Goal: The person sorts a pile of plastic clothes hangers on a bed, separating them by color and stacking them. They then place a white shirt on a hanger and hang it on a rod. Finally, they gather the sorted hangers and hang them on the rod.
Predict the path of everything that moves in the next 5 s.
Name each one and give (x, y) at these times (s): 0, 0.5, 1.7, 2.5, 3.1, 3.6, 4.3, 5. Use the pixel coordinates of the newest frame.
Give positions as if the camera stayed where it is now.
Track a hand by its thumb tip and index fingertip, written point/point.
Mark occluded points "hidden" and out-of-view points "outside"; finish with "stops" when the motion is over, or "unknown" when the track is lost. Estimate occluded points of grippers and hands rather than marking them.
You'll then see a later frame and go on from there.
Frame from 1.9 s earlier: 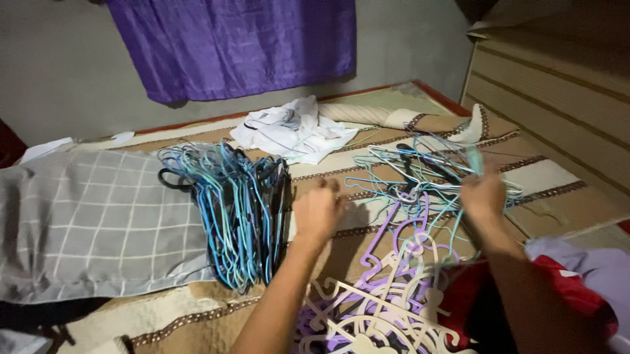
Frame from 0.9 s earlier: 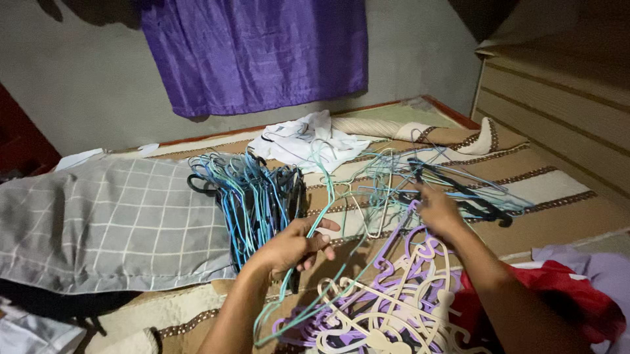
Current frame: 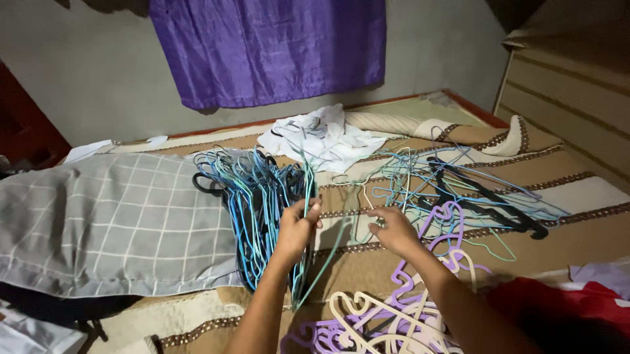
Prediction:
mint green wire hanger: (315, 226) (313, 227) (304, 238) (304, 238) hidden hidden hidden hidden
white and green wire hanger bunch: (386, 189) (391, 185) (409, 207) (384, 239) (321, 206) (321, 232) (328, 226) (336, 252)
blue wire hanger: hidden hidden hidden hidden (468, 154) (457, 171) (410, 173) (384, 165)
mint green wire hanger: hidden hidden hidden hidden hidden (420, 197) (416, 202) (411, 234)
lilac plastic hanger: (433, 241) (433, 241) (491, 272) (524, 296) stops
left hand: (317, 207)/(321, 207) (301, 211)/(289, 197) (330, 228)/(321, 224) (354, 230)/(350, 211) (292, 200)/(290, 180) (302, 211)/(294, 198) (309, 215)/(308, 204) (356, 250)/(355, 246)
right hand: (370, 226)/(370, 214) (374, 227)/(381, 201) (428, 235)/(433, 230) (394, 218)/(405, 181) (455, 182)/(449, 176) (427, 197)/(423, 190) (404, 204)/(400, 196) (400, 207)/(399, 201)

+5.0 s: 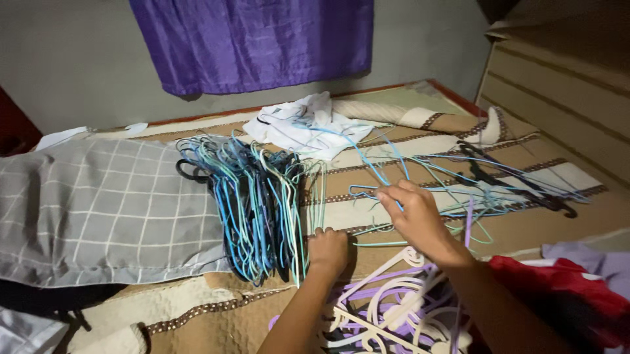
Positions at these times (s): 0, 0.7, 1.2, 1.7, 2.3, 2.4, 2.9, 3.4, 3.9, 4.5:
blue wire hanger: (364, 157) (398, 38) (411, 128) (399, 131) (391, 127) (384, 119) (352, 135) (312, 135) (301, 151) (267, 179)
mint green wire hanger: (394, 226) (378, 179) (347, 163) (335, 162) (342, 154) (340, 158) (321, 180) (298, 167) (288, 165) (245, 185)
blue wire hanger: hidden hidden (505, 214) (505, 214) (454, 226) (460, 229) (450, 268) (414, 243) (390, 227) (463, 155)
left hand: (340, 243)/(339, 239) (291, 174)/(286, 167) (234, 181)/(238, 168) (214, 178)/(217, 165) (287, 159)/(259, 116) (341, 141)/(299, 95) (329, 81)/(286, 57) (301, 78)/(298, 72) (265, 71)/(260, 58) (236, 14)/outside
right hand: (380, 198)/(380, 193) (483, 145)/(475, 140) (445, 187)/(450, 184) (418, 200)/(433, 178) (423, 190)/(417, 194) (419, 190)/(413, 188) (394, 219)/(380, 180) (439, 215)/(410, 193) (433, 227)/(413, 221) (472, 103)/(460, 97)

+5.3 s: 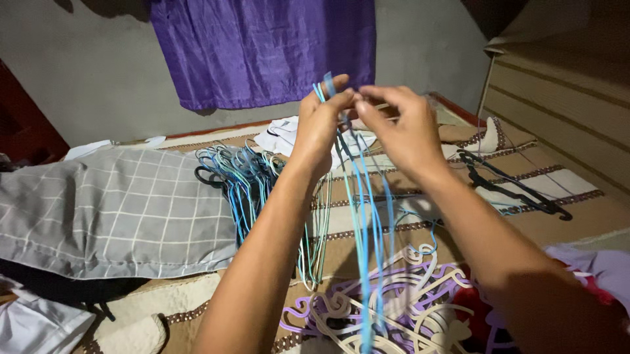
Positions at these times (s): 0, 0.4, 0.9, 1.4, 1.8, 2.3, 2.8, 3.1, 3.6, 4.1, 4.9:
blue wire hanger: (359, 206) (356, 199) (334, 233) (339, 224) (339, 236) (339, 236) (339, 236) (339, 236) hidden hidden hidden
mint green wire hanger: (349, 206) (348, 200) (322, 234) (326, 227) (335, 227) hidden hidden hidden hidden hidden hidden
blue wire hanger: (379, 206) (373, 205) (344, 241) (347, 236) (344, 241) (344, 241) (344, 241) hidden hidden hidden hidden
blue wire hanger: (428, 208) (428, 208) (428, 208) (428, 208) (451, 197) (447, 189) (394, 186) (397, 195) (442, 217) (493, 187) (392, 209)
mint green wire hanger: (432, 190) (432, 190) (432, 190) (432, 190) (432, 190) (432, 182) (406, 222) (420, 246) (401, 262) (390, 240) (372, 223)
left hand: (346, 92)/(348, 82) (334, 90)/(343, 114) (296, 162)/(280, 155) (323, 157)/(319, 152) (360, 160)/(357, 156) (355, 184)/(353, 186) (387, 193)/(341, 143) (416, 188)/(401, 175) (381, 158)/(384, 168) (323, 144)/(327, 148) (369, 115)/(358, 111)
right hand: (358, 105)/(361, 88) (338, 194)/(335, 188) (312, 211)/(311, 208) (350, 208)/(349, 202) (452, 224)/(438, 206) (444, 209)/(443, 202) (397, 207)/(396, 200) (398, 199)/(388, 188) (409, 187)/(400, 170) (491, 176)/(479, 162) (371, 152)/(366, 151)

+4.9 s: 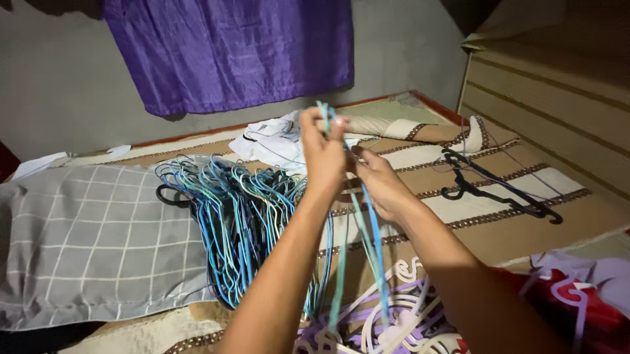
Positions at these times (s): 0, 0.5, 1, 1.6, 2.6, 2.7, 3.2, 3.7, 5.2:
white shirt: (279, 143) (279, 143) (279, 143) (279, 143) (343, 132) (346, 135) (340, 140) stops
blue wire hanger: (366, 211) (336, 241) (328, 239) (332, 197) stops
mint green wire hanger: (349, 226) (345, 245) (340, 239) (345, 199) stops
thin purple wire hanger: hidden (286, 146) (286, 146) (286, 146) (358, 143) (356, 144) (343, 130) (333, 130) (323, 96)
mint green wire hanger: hidden hidden (344, 147) (344, 147) (399, 159) (404, 160) (399, 136) (389, 137) (385, 124)
left hand: (341, 119)/(330, 116) (299, 166)/(276, 157) (297, 163)/(271, 145) (276, 139)/(278, 131) (293, 127)/(289, 123) (295, 127)/(290, 125) (301, 127)/(295, 124) (307, 133)/(302, 129) (300, 145)/(295, 141)
right hand: (346, 156)/(342, 155) (315, 217)/(321, 185) (286, 211)/(292, 205) (331, 175)/(329, 167) (423, 158)/(415, 156) (434, 168)/(422, 163) (397, 127)/(397, 129) (368, 138)/(381, 139) (359, 90)/(371, 106)

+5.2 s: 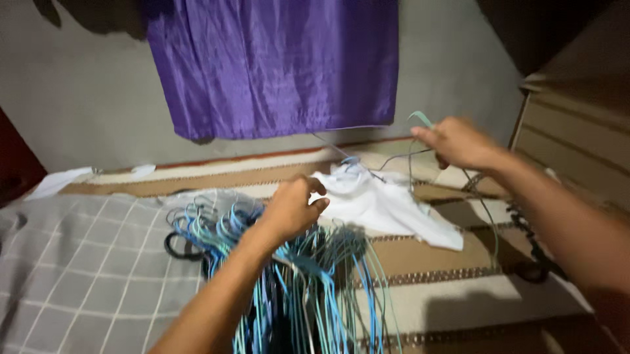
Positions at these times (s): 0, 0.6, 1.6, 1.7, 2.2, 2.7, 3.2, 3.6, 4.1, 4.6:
white shirt: (379, 204) (372, 234) (364, 224) (367, 225) (375, 236) (376, 237) (372, 238) (373, 236) (391, 242) (381, 238)
thin purple wire hanger: (369, 148) (359, 135) (437, 87) (437, 126) (410, 133) (407, 136) (399, 127) (398, 149) (409, 118) (432, 88)
mint green wire hanger: (453, 187) (472, 191) (470, 163) (457, 181) (458, 193) (479, 192) (487, 186) (488, 196) (479, 183) (486, 183)
left hand: (325, 202)/(320, 194) (323, 190)/(315, 191) (404, 216)/(374, 185) (394, 216)/(373, 191) (366, 202)/(354, 184) (369, 191)/(361, 180) (350, 174)/(353, 175) (345, 170)/(350, 175) (364, 170)/(362, 157) (381, 180)/(374, 171)
right hand: (415, 134)/(430, 157) (412, 92)/(443, 125) (496, 80)/(484, 112) (480, 92)/(474, 122) (464, 104)/(471, 126) (452, 105)/(471, 127) (470, 97)/(492, 126) (446, 131)/(472, 154) (479, 88)/(475, 115) (524, 58)/(535, 98)

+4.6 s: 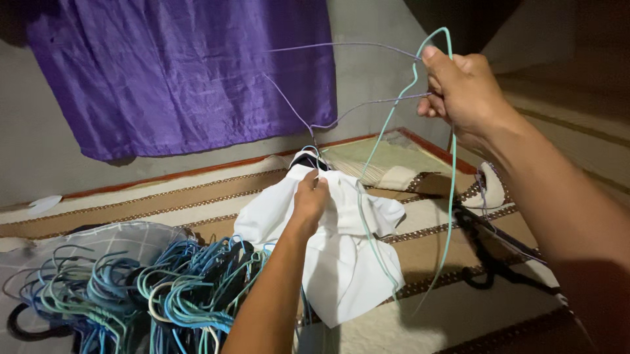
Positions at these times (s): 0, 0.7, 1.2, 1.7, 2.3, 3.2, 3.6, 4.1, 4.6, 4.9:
white shirt: (330, 236) (326, 243) (335, 248) (338, 237) (328, 239) (356, 258) (356, 238) (361, 236) (347, 246) (347, 241)
thin purple wire hanger: (335, 84) (332, 109) (331, 121) (283, 126) (230, 73) (249, 129) (210, 128) (218, 167) (239, 198) (286, 141)
mint green wire hanger: (411, 172) (396, 195) (419, 167) (420, 158) (431, 170) (454, 179) (453, 185) (476, 192) (477, 230) (482, 202)
left hand: (323, 178)/(316, 169) (310, 175)/(310, 170) (317, 172)/(324, 172) (288, 160)/(297, 170) (254, 135)/(266, 146) (282, 118)/(293, 130) (254, 122)/(260, 132) (280, 192)/(282, 201) (274, 218)/(283, 212) (339, 190)/(322, 169)
right hand: (427, 48)/(442, 86) (415, 64)/(417, 91) (395, 72)/(401, 95) (450, 29)/(430, 50) (438, 101)/(430, 105) (447, 118)/(436, 111) (462, 122)/(454, 130) (483, 124)/(468, 104) (468, 110)/(459, 123) (562, 7)/(535, 45)

